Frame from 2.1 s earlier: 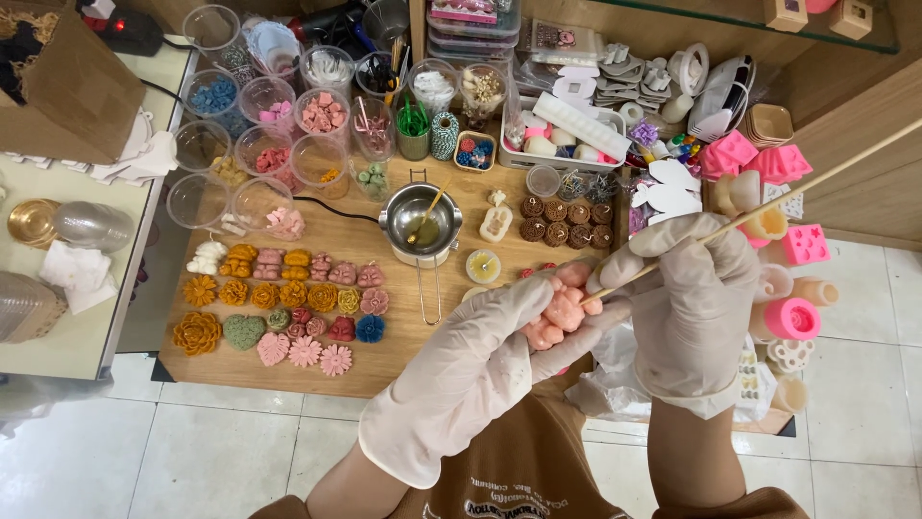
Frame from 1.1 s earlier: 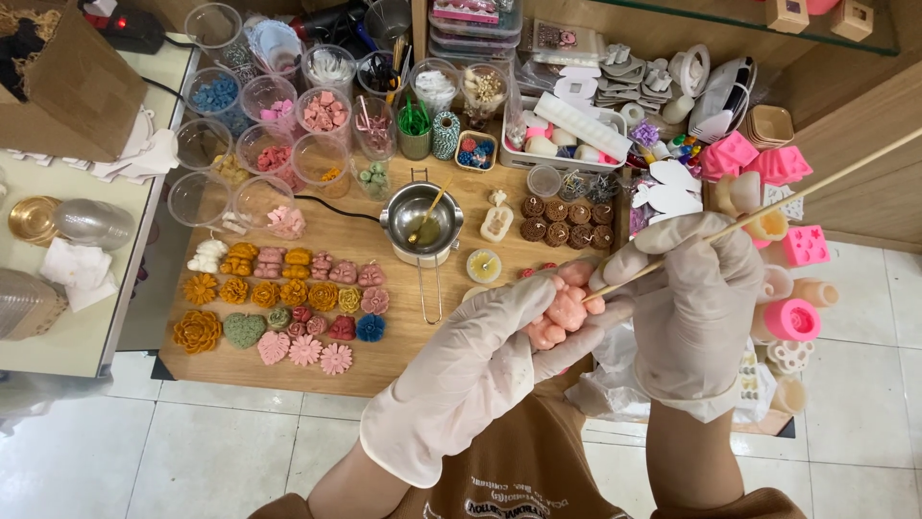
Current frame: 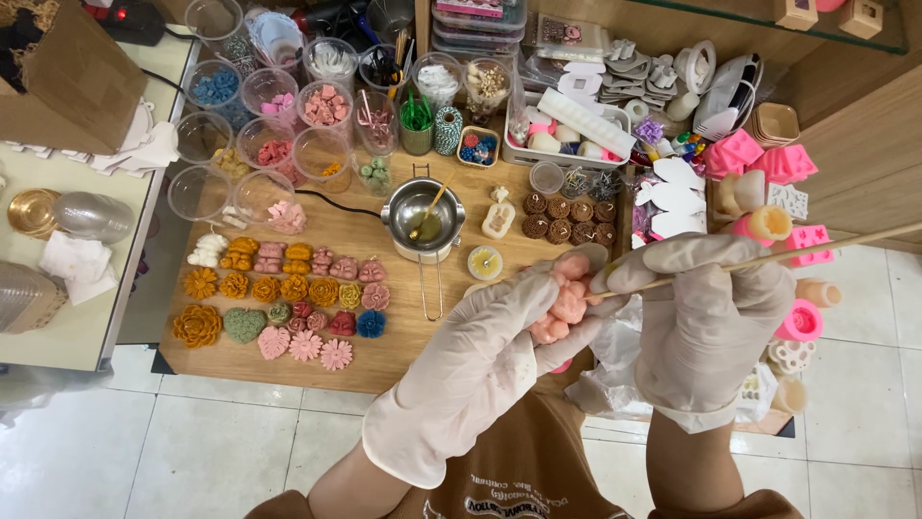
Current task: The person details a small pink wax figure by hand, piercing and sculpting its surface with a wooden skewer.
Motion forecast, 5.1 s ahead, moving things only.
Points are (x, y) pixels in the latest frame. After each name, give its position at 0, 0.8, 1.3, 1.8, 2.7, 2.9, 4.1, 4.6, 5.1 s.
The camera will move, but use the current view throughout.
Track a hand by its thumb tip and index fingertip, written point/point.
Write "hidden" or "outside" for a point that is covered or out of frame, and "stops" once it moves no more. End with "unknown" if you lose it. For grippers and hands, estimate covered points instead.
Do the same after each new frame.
pink wax bear figure: (566, 300) (570, 302) (573, 303) (573, 304) (532, 203) (523, 185) (534, 238) (562, 263) (568, 267)
long wooden skewer: (764, 259) (760, 246) (760, 242) (759, 241) (777, 304) (704, 338) (780, 332) (760, 332) (760, 326)
left hand: (536, 281)/(573, 271) (540, 291)/(576, 279) (544, 293)/(578, 279) (540, 298)/(575, 285) (440, 218)/(521, 161) (411, 186)/(523, 124) (494, 247)/(531, 159) (520, 266)/(558, 201) (524, 263)/(567, 228)
right hand: (708, 264)/(667, 271) (719, 259)/(676, 253) (708, 256)/(668, 262) (709, 260)/(671, 262) (731, 316)/(687, 316) (655, 334)/(629, 323) (743, 290)/(750, 285) (728, 311)/(702, 298) (735, 308)/(687, 304)

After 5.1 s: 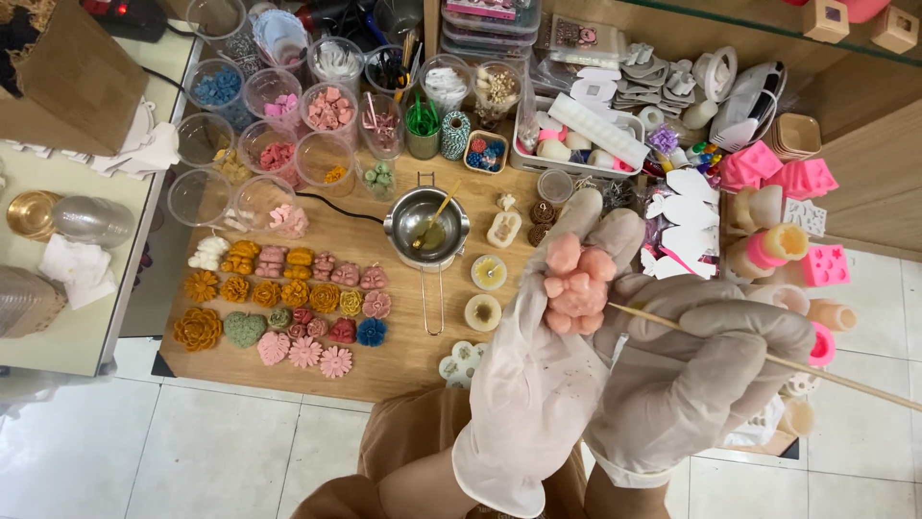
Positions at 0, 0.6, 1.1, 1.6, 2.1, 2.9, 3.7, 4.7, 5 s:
pink wax bear figure: (576, 285) (579, 283) (577, 282) (576, 283) (575, 284) (584, 287) (592, 290) stops
left hand: (531, 281)/(576, 245) (535, 281)/(580, 220) (528, 287)/(573, 210) (527, 285)/(591, 239) (530, 288)/(574, 212) (542, 293)/(585, 222) (549, 290)/(595, 231) (551, 294)/(595, 244) (554, 287)/(606, 255)
right hand: (752, 341)/(700, 330) (734, 350)/(690, 336) (719, 346)/(685, 333) (720, 346)/(689, 334) (720, 342)/(690, 336) (750, 335)/(714, 335) (747, 334)/(705, 323) (738, 339)/(696, 334) (745, 340)/(706, 332)

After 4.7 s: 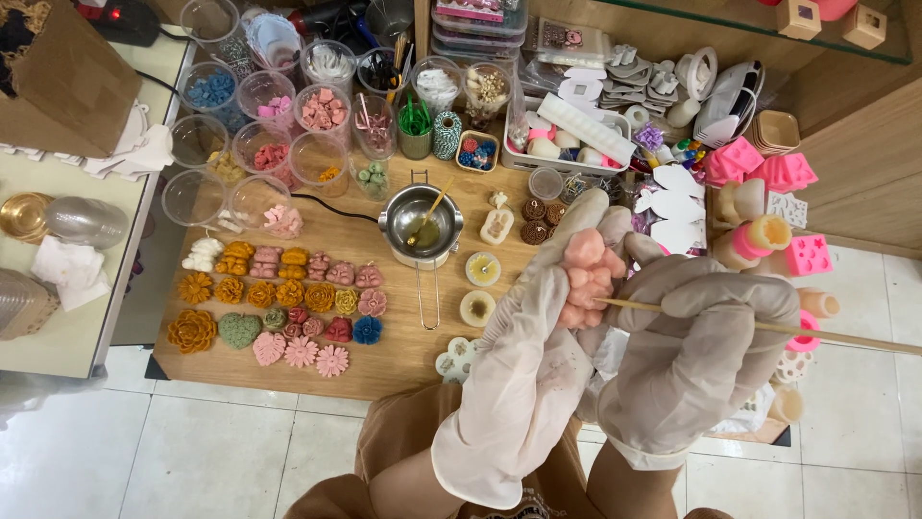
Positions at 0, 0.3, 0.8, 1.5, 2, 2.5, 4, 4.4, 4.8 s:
left hand: (547, 280)/(589, 232) (550, 273)/(600, 242) (550, 278)/(594, 224) (553, 276)/(600, 247) (553, 275)/(600, 227) (553, 272)/(606, 240) (553, 281)/(598, 229) (550, 284)/(595, 231) (557, 268)/(612, 235)
right hand: (726, 318)/(687, 317) (733, 318)/(696, 314) (730, 319)/(691, 321) (743, 317)/(706, 312) (747, 318)/(718, 311) (748, 321)/(721, 317) (744, 320)/(707, 324) (741, 320)/(718, 318) (737, 330)/(730, 311)

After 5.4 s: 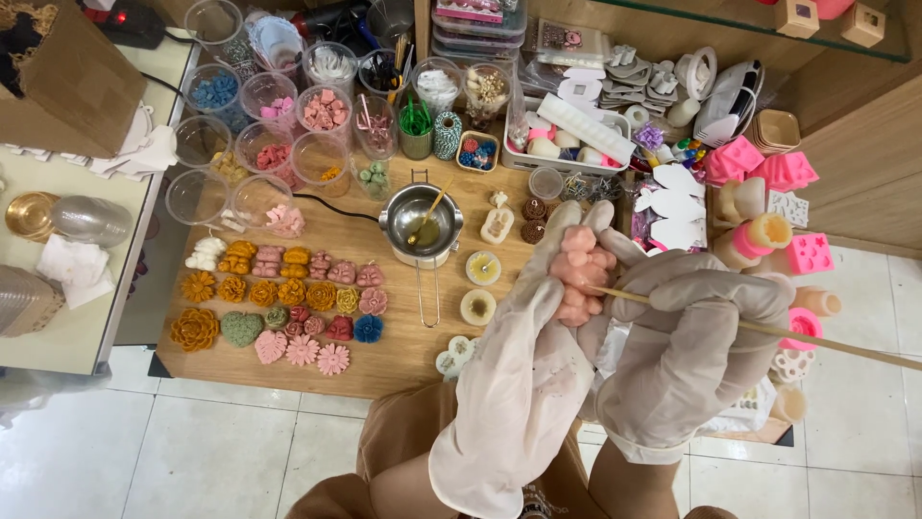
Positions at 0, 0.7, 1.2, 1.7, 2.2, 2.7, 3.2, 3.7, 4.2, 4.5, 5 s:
pink wax bear figure: (581, 275) (582, 275) (582, 276) (580, 276) (582, 277) (583, 277) (584, 277) (580, 277) (579, 273) (581, 273) (562, 238)
long wooden skewer: (756, 327) (757, 329) (758, 334) (758, 346) (762, 345) (761, 346) (762, 342) (763, 340) (771, 339) stops
left hand: (543, 288)/(575, 219) (541, 283)/(580, 221) (546, 287)/(578, 221) (538, 282)/(573, 221) (548, 287)/(588, 234) (545, 287)/(585, 233) (542, 282)/(587, 229) (544, 279)/(591, 224) (541, 284)/(583, 240) (542, 283)/(585, 242) (490, 235)/(562, 198)
right hand: (718, 312)/(683, 310) (717, 315)/(678, 309) (720, 317)/(690, 311) (709, 330)/(677, 312) (722, 321)/(689, 315) (721, 326)/(688, 316) (727, 319)/(694, 314) (713, 317)/(678, 315) (710, 306)/(674, 310) (716, 304)/(676, 309) (722, 317)/(696, 318)

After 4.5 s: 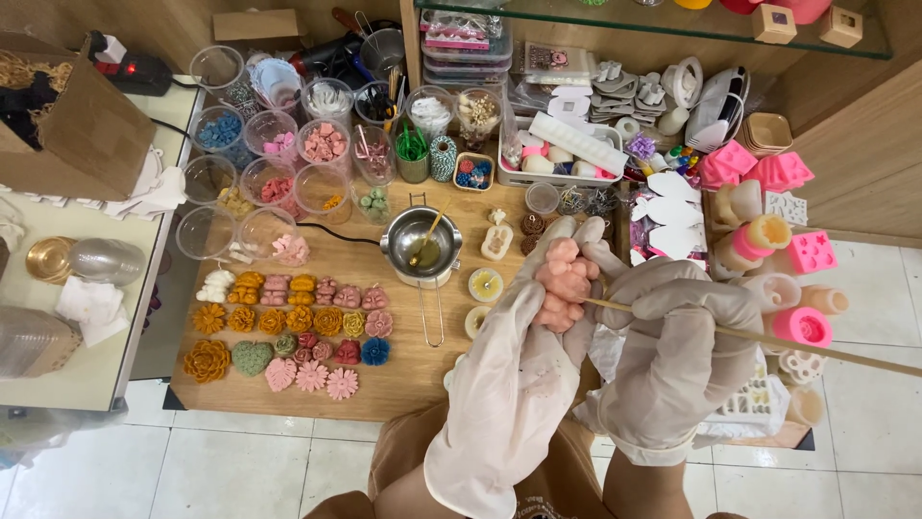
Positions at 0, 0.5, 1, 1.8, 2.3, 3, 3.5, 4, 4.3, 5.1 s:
pink wax bear figure: (565, 284) (543, 251) (486, 226) (533, 262) (560, 275) (557, 274) (560, 275) (559, 277) (538, 254) (531, 255)
long wooden skewer: (751, 337) (745, 338) (665, 374) (750, 359) (740, 333) (735, 336) (738, 336) (737, 339) (722, 356) (693, 415)
left hand: (528, 296)/(568, 254) (475, 252)/(541, 214) (419, 232)/(482, 174) (498, 267)/(537, 204) (531, 274)/(573, 226) (523, 278)/(563, 220) (527, 285)/(563, 225) (525, 285)/(570, 228) (497, 254)/(540, 206) (494, 264)/(529, 203)
right hand: (691, 306)/(657, 313) (697, 319)/(675, 322) (568, 352)/(580, 347) (698, 336)/(706, 335) (686, 303)/(677, 315) (676, 306)/(677, 313) (678, 308)/(678, 318) (677, 310)/(678, 318) (637, 329)/(645, 340) (620, 352)/(614, 355)

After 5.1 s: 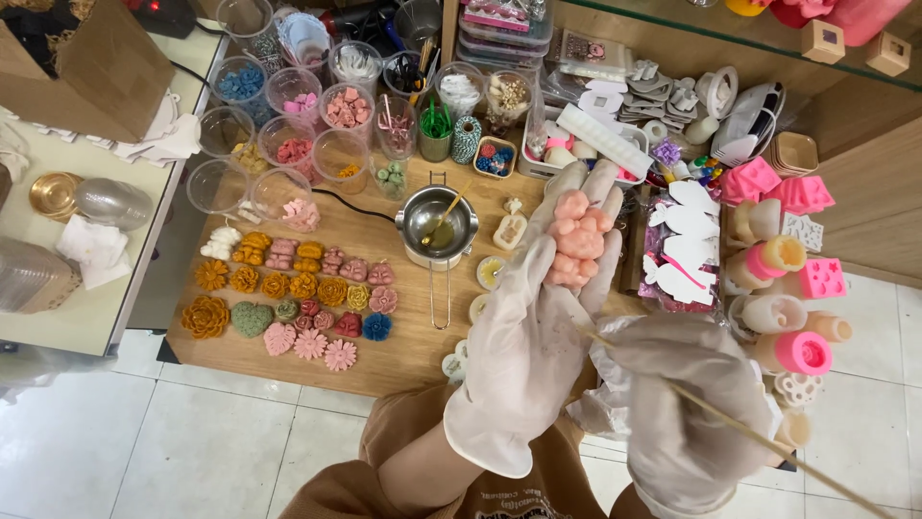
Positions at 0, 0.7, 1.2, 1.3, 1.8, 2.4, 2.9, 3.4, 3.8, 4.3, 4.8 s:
pink wax bear figure: (576, 239) (612, 264) (598, 268) (598, 269) (593, 269) (594, 268) (596, 268) (592, 265) (582, 246) (584, 255) (607, 270)
long wooden skewer: (728, 420) (798, 391) (668, 421) (666, 420) (653, 418) (658, 422) (653, 421) (695, 419) (750, 401) (740, 419) (781, 368)
left hand: (539, 243)/(578, 185) (571, 273)/(624, 208) (557, 277)/(606, 233) (557, 288)/(584, 211) (556, 288)/(589, 202) (552, 291)/(593, 240) (552, 286)/(599, 243) (551, 266)/(594, 222) (530, 243)/(577, 176) (530, 255)/(587, 181) (564, 262)/(615, 208)
right hand: (655, 348)/(649, 350) (755, 370)/(742, 347) (645, 378)/(634, 363) (645, 388)/(639, 361) (623, 391)/(619, 364) (622, 387)/(622, 361) (624, 387)/(627, 365) (657, 399)/(631, 363) (662, 351)/(674, 358) (660, 357)/(672, 360) (719, 349)/(719, 345)

